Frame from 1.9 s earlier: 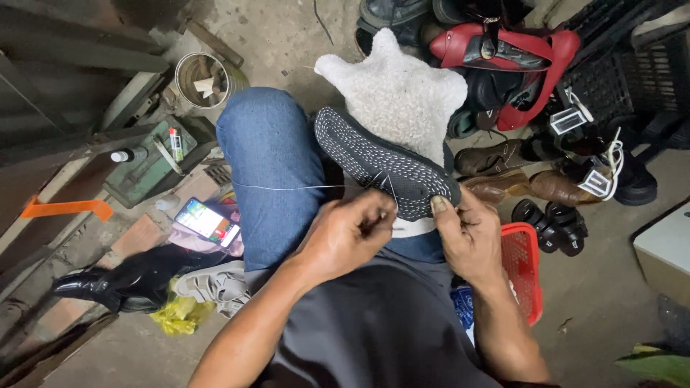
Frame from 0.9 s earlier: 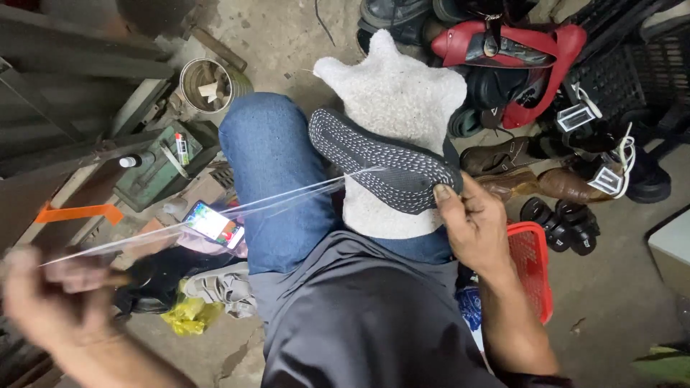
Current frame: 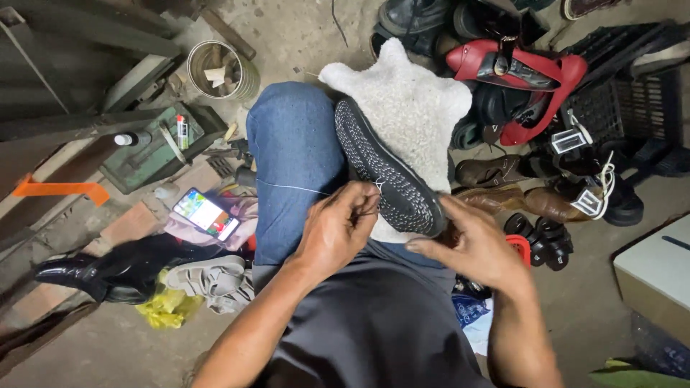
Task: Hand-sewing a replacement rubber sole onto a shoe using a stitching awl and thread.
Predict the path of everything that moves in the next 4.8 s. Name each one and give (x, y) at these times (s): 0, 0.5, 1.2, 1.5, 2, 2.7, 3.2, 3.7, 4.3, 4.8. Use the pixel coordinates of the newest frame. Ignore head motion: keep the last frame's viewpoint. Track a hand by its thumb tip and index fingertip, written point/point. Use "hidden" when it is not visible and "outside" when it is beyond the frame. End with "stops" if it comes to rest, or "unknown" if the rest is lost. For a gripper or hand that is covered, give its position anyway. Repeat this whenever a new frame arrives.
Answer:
black rubber sole with white stitch pattern: (385, 170) (388, 173) (397, 165) (407, 163) (408, 163) (396, 172) (366, 169) stops
stitching awl: (355, 217) (358, 223) (378, 203) (381, 188) (401, 192) (388, 192) (341, 184) hidden hidden hidden
white thread: (302, 190) (308, 191) (316, 182) (316, 182) (316, 182) (316, 182) (374, 184) (381, 183) (362, 175) (384, 167)
left hand: (376, 206)/(377, 196) (363, 212)/(375, 194) (379, 208)/(386, 188) (374, 212)/(386, 196) (394, 211)/(411, 201) (369, 203)/(394, 194) (322, 195)/(346, 188) (347, 189)/(341, 191) (333, 172)/(333, 183) (338, 175)/(338, 186)
right hand: (420, 245)/(435, 210) (536, 216)/(502, 224) (422, 202)/(429, 209) (443, 193)/(444, 207) (443, 194)/(443, 210) (402, 214)/(414, 212) (468, 168)/(489, 178) (401, 223)/(384, 231) (374, 186)/(372, 182) (409, 142)/(397, 145)

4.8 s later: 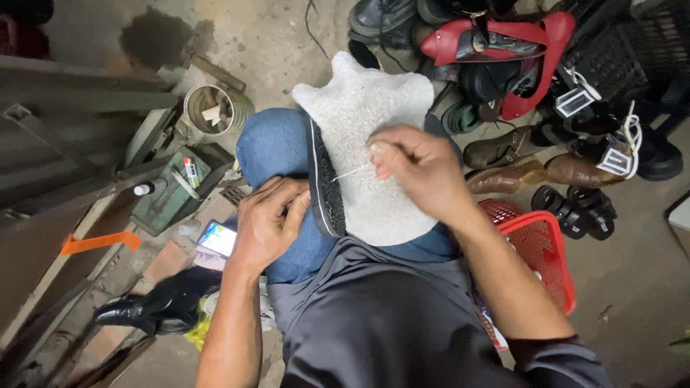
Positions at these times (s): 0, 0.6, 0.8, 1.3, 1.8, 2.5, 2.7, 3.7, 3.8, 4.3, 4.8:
black rubber sole with white stitch pattern: (326, 180) (326, 180) (326, 180) (326, 181) (349, 183) (384, 206) (377, 220) (247, 198) (271, 202) (349, 244) (346, 247)
stitching awl: hidden hidden (303, 198) (286, 205) (331, 191) (274, 236) (274, 257) (215, 311) (226, 316) (261, 342) (254, 323)
white thread: (351, 172) (345, 181) (342, 180) (336, 186) (381, 245) (381, 245) (381, 245) (255, 227) (275, 231) (343, 280) (529, 309)
left hand: (311, 188)/(315, 199) (313, 188)/(313, 195) (315, 199)/(312, 195) (303, 203)/(282, 215) (333, 199)/(335, 200) (275, 220)/(251, 177) (266, 224)/(264, 192) (162, 288)/(154, 273) (173, 294)/(167, 269) (230, 321)/(220, 284) (220, 282)/(222, 253)
right hand: (370, 144)/(364, 148) (366, 192)/(344, 163) (374, 184)/(356, 182) (354, 187)/(331, 186) (355, 227)/(362, 181) (459, 221)/(450, 232) (447, 227)/(441, 238) (506, 79)/(492, 86) (546, 80)/(548, 117) (462, 247)/(479, 198) (612, 290)/(563, 318)

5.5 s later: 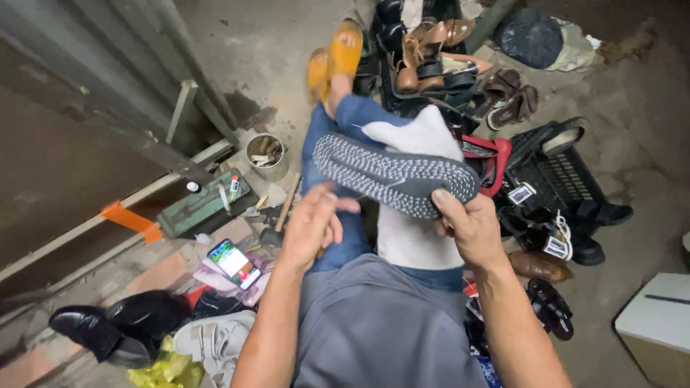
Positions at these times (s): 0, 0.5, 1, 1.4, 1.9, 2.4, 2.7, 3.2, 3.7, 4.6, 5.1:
black rubber sole with white stitch pattern: (396, 177) (377, 180) (376, 185) (380, 187) (382, 177) (366, 177) (366, 177) (366, 177) (368, 174) (373, 179) (376, 178)
stitching awl: hidden hidden (378, 166) (386, 175) (380, 175) (355, 183) (356, 184) (356, 187) (301, 210) (338, 203) (357, 200)
white thread: (382, 190) (331, 192) (331, 192) (331, 192) (331, 192) (331, 192) (363, 201) (362, 201) (327, 206) (330, 183) (323, 192)
left hand: (331, 195)/(340, 188) (313, 198)/(316, 189) (379, 179)/(384, 165) (378, 184)/(388, 179) (368, 184)/(381, 178) (351, 190)/(362, 184) (353, 189)/(352, 197) (362, 187)/(357, 191) (325, 211)/(300, 217) (368, 193)/(364, 206) (368, 198)/(366, 195)
right hand: (439, 194)/(443, 220) (395, 187)/(403, 211) (403, 192)/(407, 207) (409, 196)/(412, 208) (393, 188)/(400, 186) (383, 193)/(384, 182) (383, 181)/(378, 169) (378, 183)/(371, 180) (383, 183)/(382, 193) (384, 188)/(392, 202) (390, 185)/(400, 202)

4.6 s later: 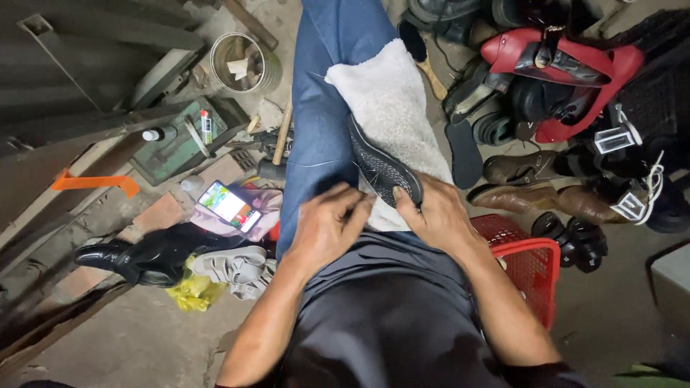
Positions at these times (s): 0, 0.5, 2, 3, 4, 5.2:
black rubber sole with white stitch pattern: (383, 167) (388, 162) (380, 162) (407, 156) (403, 164) (405, 174)
stitching awl: (332, 194) (359, 188) (348, 203) (391, 183) (413, 191) (399, 200)
white thread: (321, 164) (316, 165) (314, 169) (341, 164) stops
left hand: (371, 200)/(363, 218) (374, 185)/(373, 182) (367, 194)/(375, 183) (380, 208)/(394, 176) (384, 218)/(417, 198) (370, 223)/(403, 206)
right hand: (396, 187)/(406, 201) (406, 180)/(419, 200) (481, 165)/(456, 164) (444, 189)/(443, 212) (441, 195)/(443, 208) (422, 209)/(431, 210)

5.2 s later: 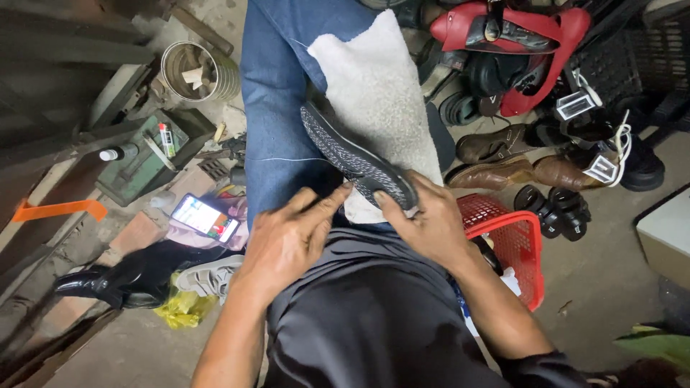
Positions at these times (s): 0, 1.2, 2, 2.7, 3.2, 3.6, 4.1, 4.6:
black rubber sole with white stitch pattern: (358, 161) (317, 171) (317, 171) (317, 171) (333, 163) (335, 164) (321, 166) (321, 166)
stitching awl: (349, 186) hidden (244, 213) (281, 195) (300, 192) (306, 194) (67, 292) (293, 197)
white thread: (293, 160) (329, 176) (279, 190) (283, 162) (310, 182) (272, 161) (249, 196) (307, 181)
left hand: (323, 213)/(354, 192) (303, 186)/(301, 198) (268, 210)/(241, 224) (298, 183)/(300, 173) (308, 186)/(299, 202) (319, 191)/(319, 187) outside/(15, 303) (306, 192)/(311, 183)
right hand: (375, 193)/(385, 194) (340, 186)/(342, 186) (346, 178)/(341, 167) (308, 219)/(318, 157) (337, 186)/(353, 192) (343, 184)/(360, 200) (396, 167)/(401, 173) (333, 184)/(339, 181)

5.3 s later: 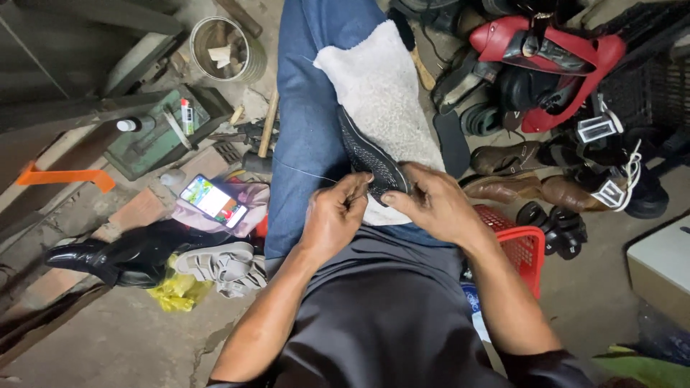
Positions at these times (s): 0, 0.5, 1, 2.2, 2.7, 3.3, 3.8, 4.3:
black rubber sole with white stitch pattern: (372, 160) (390, 155) (387, 153) (353, 163) stops
stitching awl: (347, 204) (362, 175) (380, 170) (337, 178) (343, 179) (334, 182) (327, 185) (287, 199)
white thread: (310, 175) (310, 164) (310, 164) (390, 163) (342, 164) (284, 166) (367, 175) (312, 179)
left hand: (362, 189)/(372, 178) (350, 188)/(361, 173) (366, 187)/(384, 172) (337, 183)/(339, 175) (336, 187)/(350, 180) (336, 184)/(351, 172) (351, 199)/(320, 181) (307, 196)/(292, 190)
right hand: (386, 192)/(402, 191) (408, 175)/(419, 185) (407, 169)/(416, 179) (450, 145)/(465, 146) (415, 198)/(406, 203) (389, 167)/(377, 155) (389, 184)/(374, 148) (393, 202)/(381, 202)

